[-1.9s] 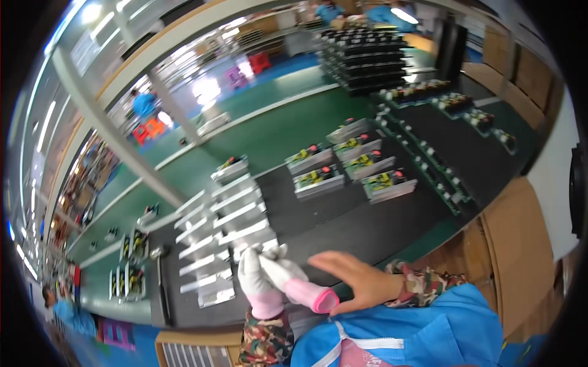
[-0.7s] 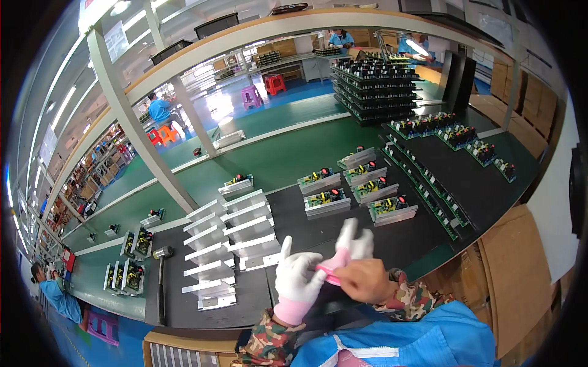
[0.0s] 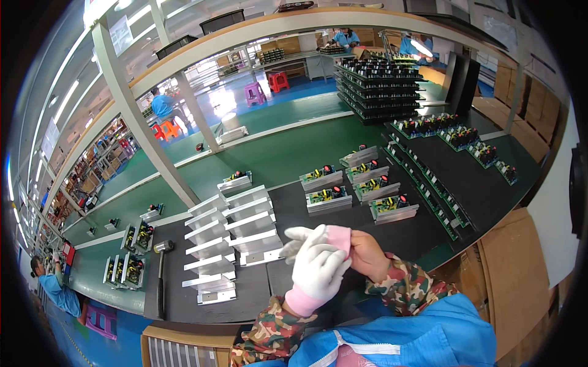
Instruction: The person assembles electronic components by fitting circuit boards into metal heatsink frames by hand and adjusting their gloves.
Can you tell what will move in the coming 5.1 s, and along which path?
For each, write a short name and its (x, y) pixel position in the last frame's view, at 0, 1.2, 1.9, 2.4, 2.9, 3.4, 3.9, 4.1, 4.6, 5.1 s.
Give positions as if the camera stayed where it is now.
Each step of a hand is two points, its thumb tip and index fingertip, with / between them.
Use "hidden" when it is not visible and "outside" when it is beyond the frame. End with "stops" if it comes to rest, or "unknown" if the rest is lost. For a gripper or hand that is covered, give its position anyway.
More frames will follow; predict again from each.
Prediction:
assembled circuit board in metal heatsink: (321, 177) (321, 177) (321, 177) (321, 177) (321, 177) (321, 177) (321, 177) (321, 177) (307, 178) (308, 158)
left hand: (346, 259)/(345, 254) (337, 245)/(332, 241) (309, 232)/(300, 231) (316, 236)/(312, 237) (294, 229)/(291, 222) (290, 243)/(290, 239) (308, 244)/(309, 242) (315, 251)/(314, 247) (320, 252)/(319, 249) (320, 252)/(319, 247)
right hand: (336, 235)/(327, 230) (283, 188)/(278, 180) (284, 219)/(289, 204) (283, 190)/(271, 193) (283, 213)/(278, 208) (356, 227)/(358, 195) (382, 208)/(386, 191) (370, 168)/(367, 148) (322, 188)/(328, 187) (315, 174)/(319, 166)

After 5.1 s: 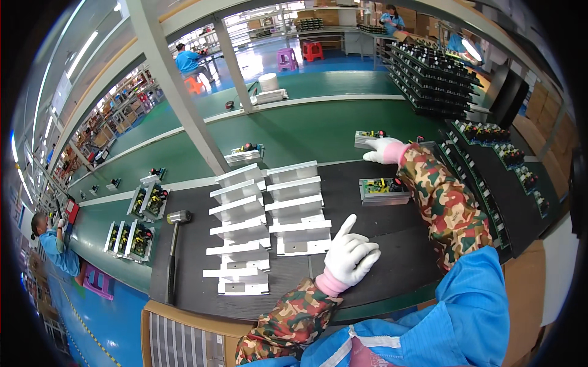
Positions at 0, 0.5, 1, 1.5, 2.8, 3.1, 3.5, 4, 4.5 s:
aluminium heatsink frame: (303, 242) (303, 242) (303, 242) (303, 242) (303, 242) (303, 242) (303, 242) (303, 242) (318, 240)
right hand: (366, 157)/(370, 148) (375, 214)/(368, 184) (375, 250)/(380, 213) (367, 266)/(371, 227) unknown

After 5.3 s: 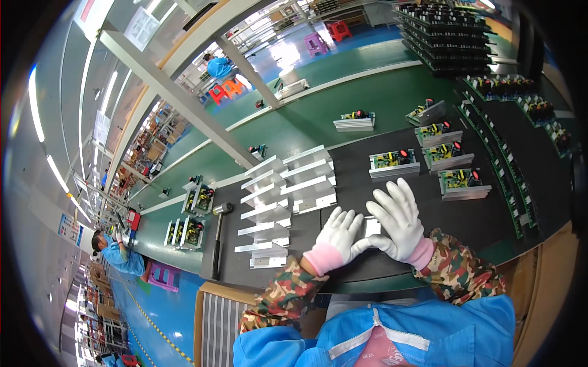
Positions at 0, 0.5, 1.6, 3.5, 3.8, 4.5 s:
aluminium heatsink frame: (367, 228) (365, 230) (374, 228) (375, 230) (376, 230) (382, 227)
left hand: (369, 236)/(358, 213) (375, 235)/(366, 215) (363, 226)/(362, 214) (370, 226)/(365, 212) (371, 224)/(366, 212) (378, 218)/(372, 211)
right hand: (369, 238)/(372, 204) (366, 240)/(369, 209) (443, 221)/(446, 184) unknown

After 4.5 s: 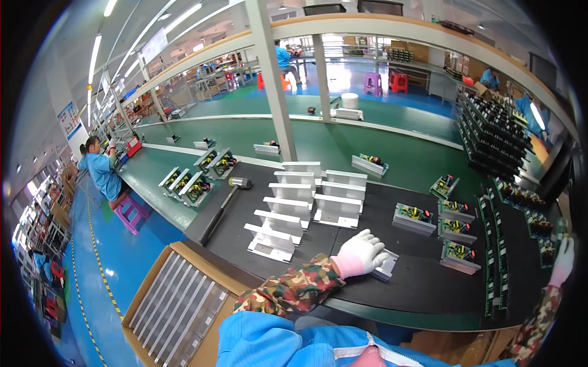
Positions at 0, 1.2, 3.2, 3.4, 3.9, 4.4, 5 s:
aluminium heatsink frame: (384, 264) (393, 270) (374, 270) stops
green circuit board: hidden (403, 274) (396, 286) stops
left hand: (384, 256)/(379, 248) (394, 258)/(383, 254) (369, 256)/(369, 251) stops
right hand: (564, 245)/(567, 243) (437, 276)/(440, 274) (401, 296)/(412, 293) (401, 295)/(412, 292) (400, 297)/(410, 293) (397, 294)/(407, 291) (394, 303)/(413, 275)

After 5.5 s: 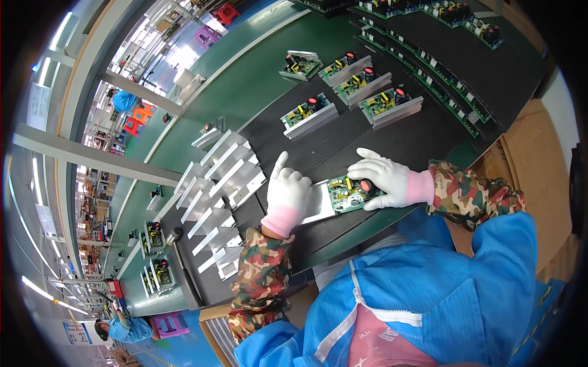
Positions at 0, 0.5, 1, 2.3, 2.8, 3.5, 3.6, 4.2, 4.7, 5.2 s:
aluminium heatsink frame: (318, 202) (316, 201) (299, 198) (310, 198) (318, 202) (310, 207) (312, 207) (313, 205) (317, 202) (313, 207)
green circuit board: (352, 193) (351, 192) (303, 180) (305, 195) (316, 200) (309, 203) (310, 203) (312, 202) (316, 199) (313, 203)
left hand: (309, 187)/(305, 188) (312, 193)/(306, 179) (322, 217)/(305, 166) (324, 228)/(301, 165) (325, 225)/(291, 185) unknown
right hand: (367, 210)/(352, 178) (366, 205)/(351, 173) (299, 177)/(290, 152) (257, 160)/(240, 143) (339, 150)/(324, 141) (318, 176)/(308, 160) (316, 178)/(307, 161) (337, 203)/(335, 183) (337, 215)/(343, 200) (308, 117)/(297, 95)

